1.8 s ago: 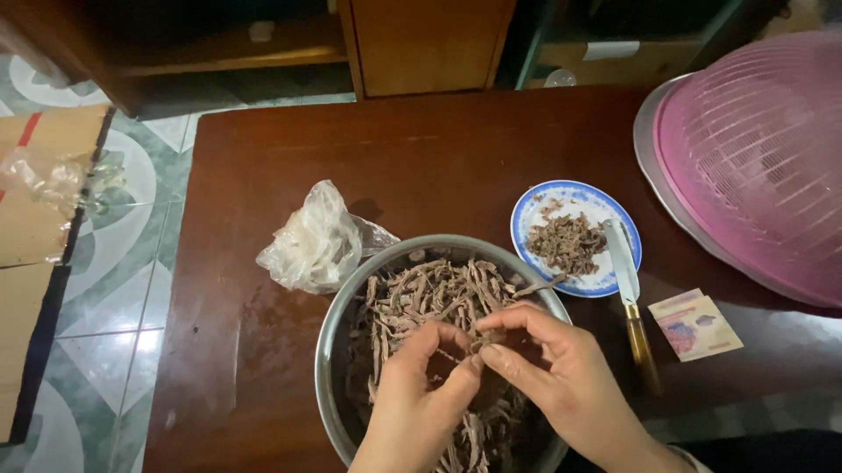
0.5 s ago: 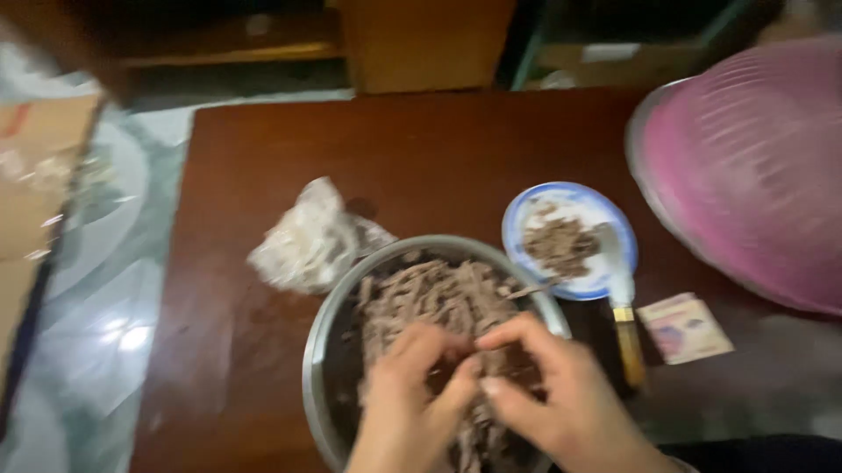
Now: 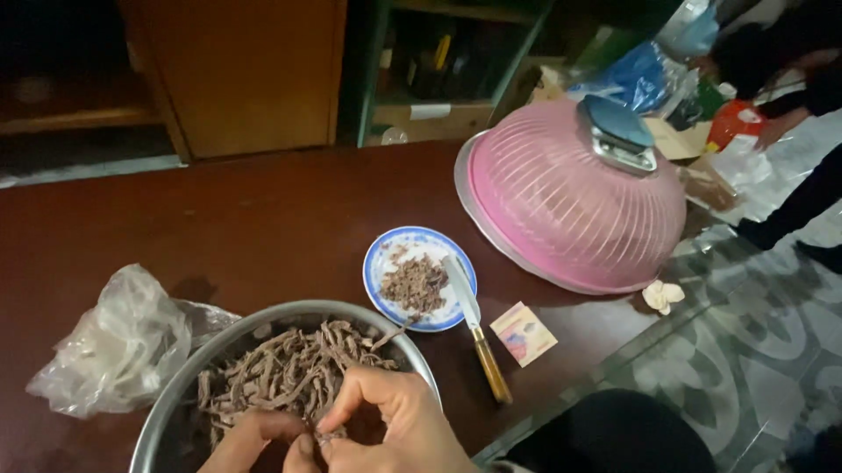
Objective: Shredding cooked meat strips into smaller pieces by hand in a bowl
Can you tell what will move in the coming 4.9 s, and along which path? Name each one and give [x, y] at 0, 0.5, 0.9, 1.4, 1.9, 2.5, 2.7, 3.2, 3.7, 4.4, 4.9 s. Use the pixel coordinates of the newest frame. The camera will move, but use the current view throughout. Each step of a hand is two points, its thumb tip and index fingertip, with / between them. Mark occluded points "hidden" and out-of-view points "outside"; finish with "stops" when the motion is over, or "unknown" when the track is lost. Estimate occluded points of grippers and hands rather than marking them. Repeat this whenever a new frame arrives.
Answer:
cooked meat strip: [322, 435] [311, 413] [326, 421] [343, 384] [314, 401] [330, 422] [327, 408] [325, 396] [328, 407] [323, 406] [329, 398]
left hand: [301, 454]/[311, 450] [309, 432]/[302, 420] [326, 440]/[317, 427] [301, 426]/[308, 426] [301, 415]/[297, 432] [303, 418]/[301, 429] [280, 409]/[269, 421] [292, 402]/[302, 400] [305, 392]/[303, 399] [304, 420]/[299, 417] [321, 418]/[327, 400]
right hand: [327, 436]/[330, 437] [323, 417]/[318, 406] [329, 429]/[348, 413] [365, 392]/[355, 365] [337, 412]/[323, 384] [336, 417]/[328, 419] [353, 406]/[345, 403] [346, 395]/[339, 397] [343, 398]/[340, 401] [338, 411]/[334, 414] [351, 402]/[332, 385]

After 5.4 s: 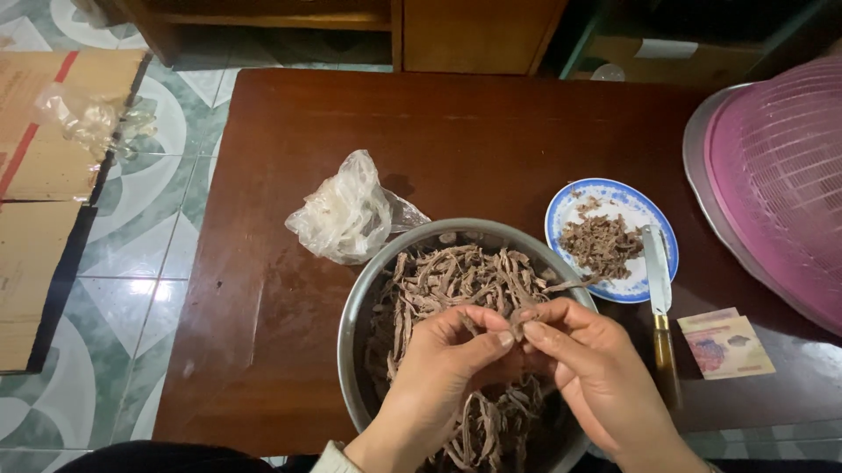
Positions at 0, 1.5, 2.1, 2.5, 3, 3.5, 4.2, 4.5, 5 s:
cooked meat strip: [518, 325] [499, 312] [504, 319] [513, 327] [507, 320] [519, 321] [519, 327] [518, 334] [519, 388]
left hand: [513, 335]/[506, 332] [493, 327]/[527, 297] [499, 332]/[502, 330] [506, 347]/[505, 346] [508, 331]/[514, 327] [512, 330]/[510, 320] [516, 337]/[519, 325] [516, 339]/[515, 340] [521, 394]/[511, 390]
right hand: [531, 327]/[520, 322] [507, 335]/[505, 321] [514, 335]/[509, 337] [515, 344]/[509, 345] [525, 326]/[507, 336] [526, 328]/[524, 334] [529, 340]/[523, 330] [530, 344]/[526, 334] [533, 396]/[525, 390]

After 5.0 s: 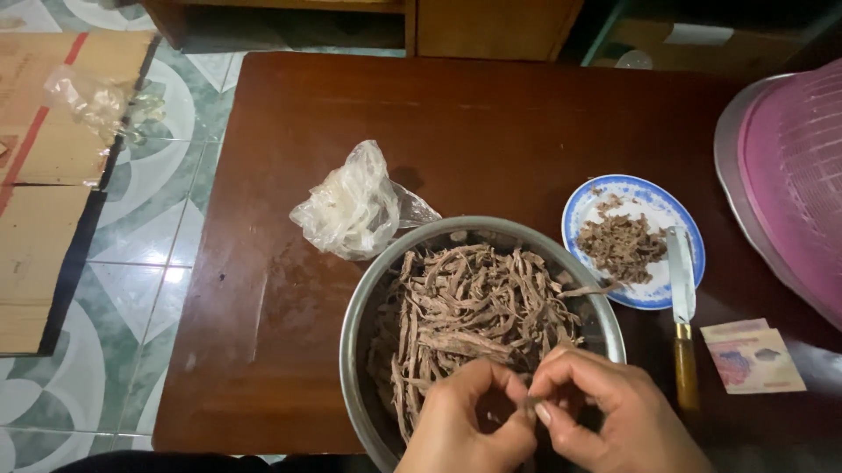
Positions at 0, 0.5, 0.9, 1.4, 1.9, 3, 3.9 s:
cooked meat strip: [530, 403] [523, 412] [512, 409] [549, 331] hidden hidden hidden
thick cooked meat strip: [466, 344] [466, 344] [466, 344] [462, 343] [483, 334] [493, 374] [501, 351]
left hand: [532, 410]/[522, 405] [531, 412]/[515, 413] [438, 368]/[455, 372] [465, 371]/[470, 325] [477, 356]/[480, 346] [494, 387]/[486, 378] [515, 378]/[501, 359]
right hand: [545, 414]/[537, 407] [548, 425]/[543, 420] [545, 412]/[539, 414] [566, 317]/[557, 314] [526, 354]/[508, 312] [517, 392]/[495, 360] [532, 361]/[514, 345]

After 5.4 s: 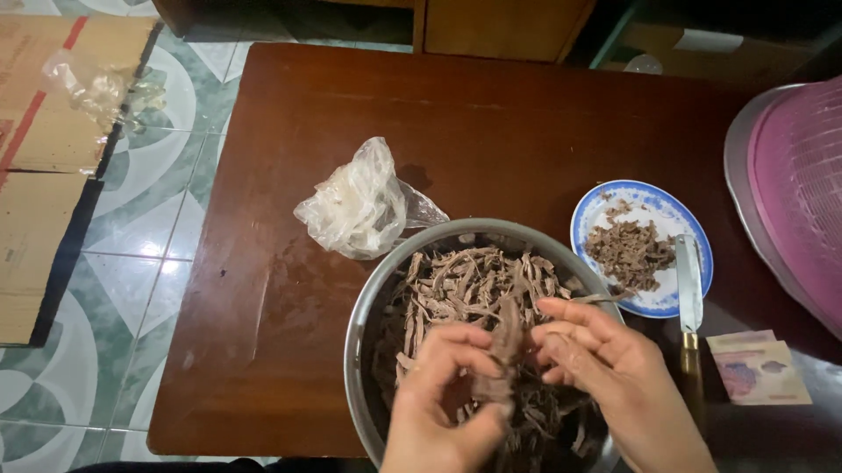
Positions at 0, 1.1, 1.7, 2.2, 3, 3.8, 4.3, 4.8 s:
thick cooked meat strip: [504, 352] [522, 388] [472, 360] [514, 360] [520, 360] [523, 390] stops
left hand: [503, 410]/[502, 380] [487, 377]/[497, 368] [455, 341]/[452, 337] [512, 375]/[510, 337] [516, 371]/[519, 361] [512, 399]/[506, 395] [501, 389]/[493, 380] [512, 399]/[506, 395]
right hand: [548, 341]/[533, 303] [529, 376]/[521, 346] [568, 348]/[556, 336] [525, 375]/[502, 353] [527, 376]/[519, 362] [532, 397]/[534, 391] [528, 387]/[532, 381] [537, 398]/[531, 389]

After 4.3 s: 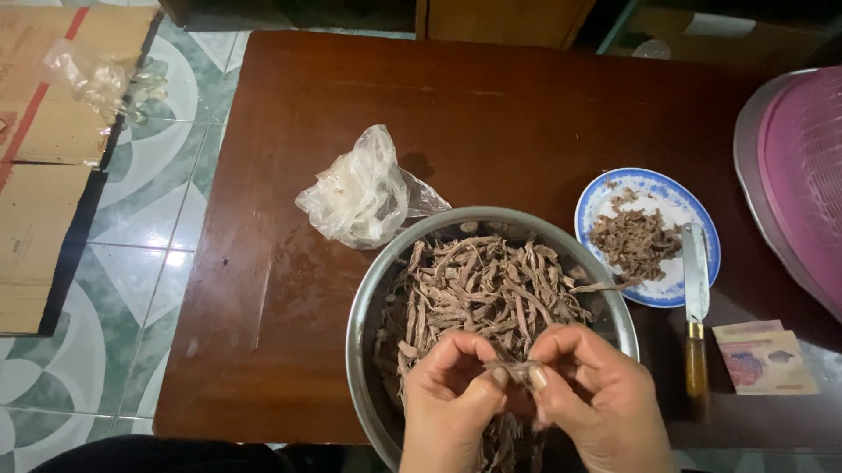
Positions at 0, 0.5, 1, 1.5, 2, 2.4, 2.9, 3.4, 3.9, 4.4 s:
thick cooked meat strip: [517, 376] [521, 380] [554, 330] [608, 307] [560, 315] [522, 356] [535, 370] [535, 375] [557, 353] [560, 345]
left hand: [503, 377]/[494, 368] [514, 387]/[507, 382] [426, 337]/[421, 336] [325, 313]/[327, 314] [481, 346]/[485, 317] [519, 363]/[515, 356] [529, 386]/[526, 377] [540, 380]/[528, 377] [387, 331]/[379, 318] [515, 393]/[517, 352]
right hand: [530, 375]/[534, 369] [539, 386]/[533, 377] [629, 337]/[617, 330] [659, 313]/[675, 305] [582, 330]/[577, 277] [530, 365]/[523, 359] [546, 380]/[554, 388] [543, 381]/[550, 383] [595, 344]/[573, 347] [587, 328]/[576, 295]

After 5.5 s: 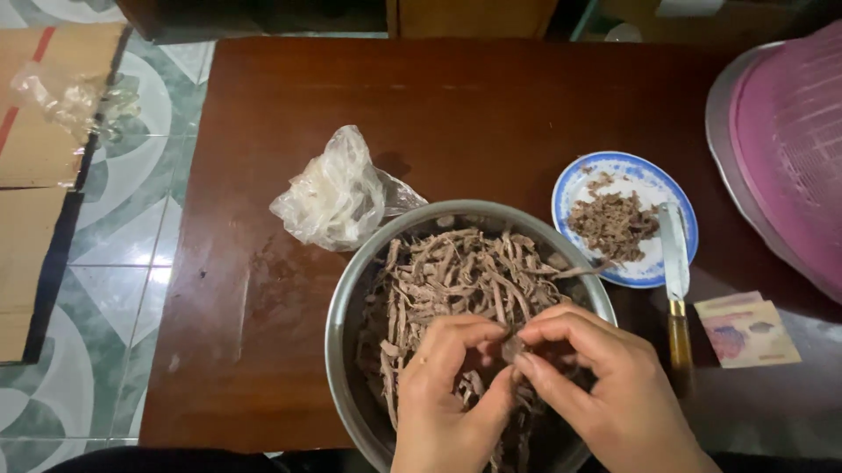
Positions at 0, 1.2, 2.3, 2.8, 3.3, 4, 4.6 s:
left hand: [514, 361]/[505, 336] [498, 368]/[492, 318] [498, 359]/[492, 335] [502, 355]/[495, 331] [494, 369]/[494, 344] [504, 367]/[503, 340] [495, 363]/[485, 356]
right hand: [525, 361]/[521, 349] [523, 358]/[513, 357] [514, 359]/[503, 362] [517, 362]/[518, 360] [520, 368]/[517, 367] [525, 359]/[525, 349] [539, 344]/[530, 342]

